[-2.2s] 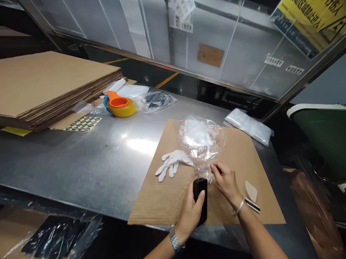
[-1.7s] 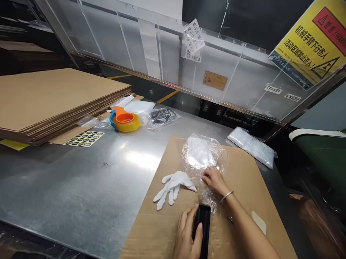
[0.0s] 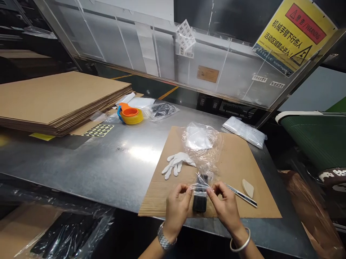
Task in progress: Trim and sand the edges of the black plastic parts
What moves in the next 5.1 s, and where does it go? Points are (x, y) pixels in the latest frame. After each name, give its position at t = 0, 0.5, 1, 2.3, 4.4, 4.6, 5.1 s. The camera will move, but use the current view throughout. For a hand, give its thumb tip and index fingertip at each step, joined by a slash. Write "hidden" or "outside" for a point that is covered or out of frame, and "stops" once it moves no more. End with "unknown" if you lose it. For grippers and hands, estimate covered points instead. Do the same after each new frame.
black plastic housing: (201, 194) (203, 198) (204, 221) outside hidden hidden hidden
small clear plastic bag: (202, 183) (186, 184) (193, 186) outside hidden hidden hidden
black plastic housing: hidden hidden hidden outside (239, 178) (211, 193) (211, 209)
beige sanding block: (248, 188) (248, 188) (248, 188) (248, 188) hidden hidden (210, 232)
left hand: (193, 188)/(193, 191) (183, 187)/(188, 184) (191, 195)/(193, 196) unknown
right hand: (206, 192)/(209, 199) (208, 200)/(211, 207) (210, 219)/(209, 236) outside (247, 198)/(244, 174) (235, 191)/(234, 182) (230, 233)/(217, 212)

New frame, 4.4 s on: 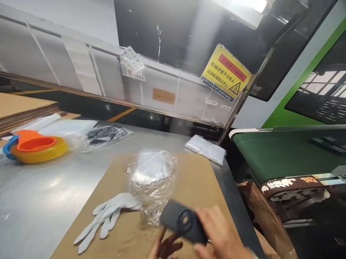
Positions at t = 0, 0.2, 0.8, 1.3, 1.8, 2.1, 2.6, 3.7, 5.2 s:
black plastic housing: (184, 222) outside outside outside outside outside outside outside outside
beige sanding block: hidden hidden outside outside outside outside outside outside (187, 221)
right hand: (192, 251)/(190, 214) (186, 237)/(187, 221) outside outside outside outside outside outside outside

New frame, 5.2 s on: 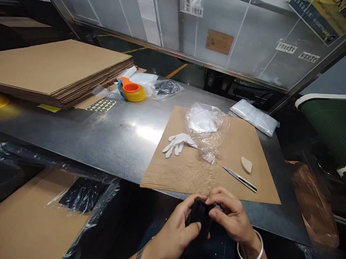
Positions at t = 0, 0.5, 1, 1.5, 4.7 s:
black plastic housing: (199, 220) (197, 222) (197, 221) (186, 209) (155, 197)
left hand: (203, 227)/(209, 202) (201, 229)/(207, 204) (202, 227)/(206, 201) (185, 183)/(198, 187) (130, 195)/(139, 172)
right hand: (211, 213)/(206, 206) (209, 214)/(207, 210) (208, 212)/(207, 209) (230, 176)/(227, 173) unknown

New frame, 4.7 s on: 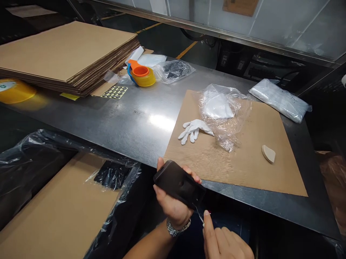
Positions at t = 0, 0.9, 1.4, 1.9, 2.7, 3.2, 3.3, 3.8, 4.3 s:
black plastic housing: (180, 185) (192, 183) (192, 184) (193, 186) (196, 186) (195, 186) (196, 186) (197, 184) (208, 192)
utility knife: hidden (231, 220) (234, 222) (236, 224) (233, 221) (232, 221) (233, 221) (233, 226) (256, 165)
left hand: (154, 182)/(160, 158) (182, 164)/(189, 154) (180, 165)/(185, 152) (182, 167)/(186, 153) (185, 164)/(191, 154) (185, 165)/(190, 154) (185, 166)/(190, 154) (187, 161)/(198, 155) (206, 169)/(219, 183)

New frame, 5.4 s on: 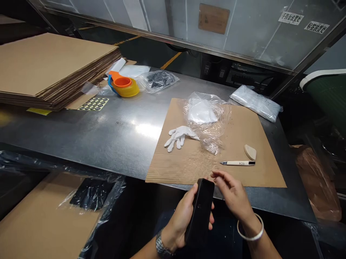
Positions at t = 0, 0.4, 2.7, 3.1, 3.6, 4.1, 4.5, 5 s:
black plastic housing: (201, 213) (202, 213) (196, 196) stops
left hand: (199, 184)/(213, 196) (201, 185)/(207, 180) unknown
right hand: (213, 184)/(209, 176) (212, 186)/(215, 204) (196, 216)/(193, 210) (196, 215)/(192, 205) (195, 220)/(193, 205) (196, 219)/(192, 203) (195, 218)/(192, 207) (197, 217)/(194, 204)

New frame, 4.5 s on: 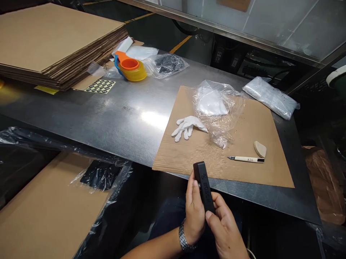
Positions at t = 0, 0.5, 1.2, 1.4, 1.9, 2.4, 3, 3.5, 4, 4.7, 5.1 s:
black plastic housing: (204, 189) (205, 189) (206, 189) (206, 189) (206, 190) (206, 190) (208, 190) (210, 193) (210, 191) (209, 180) (209, 175)
left hand: (194, 181)/(195, 172) (195, 181)/(195, 172) (196, 181)/(195, 172) (195, 182)/(194, 173) (196, 185)/(195, 173) (196, 184)/(195, 173) (202, 180)/(209, 177) (209, 181)/(219, 189) (204, 179)/(216, 181) (202, 178)/(209, 177) (207, 186)/(208, 164)
right hand: (204, 210)/(200, 199) (206, 210)/(202, 196) (206, 214)/(203, 197) (208, 211)/(203, 199) (209, 208)/(204, 203) (208, 209)/(204, 201) (215, 198)/(203, 203) (213, 199)/(205, 203) (214, 202)/(205, 201) (210, 186)/(203, 190) (210, 182)/(209, 192)

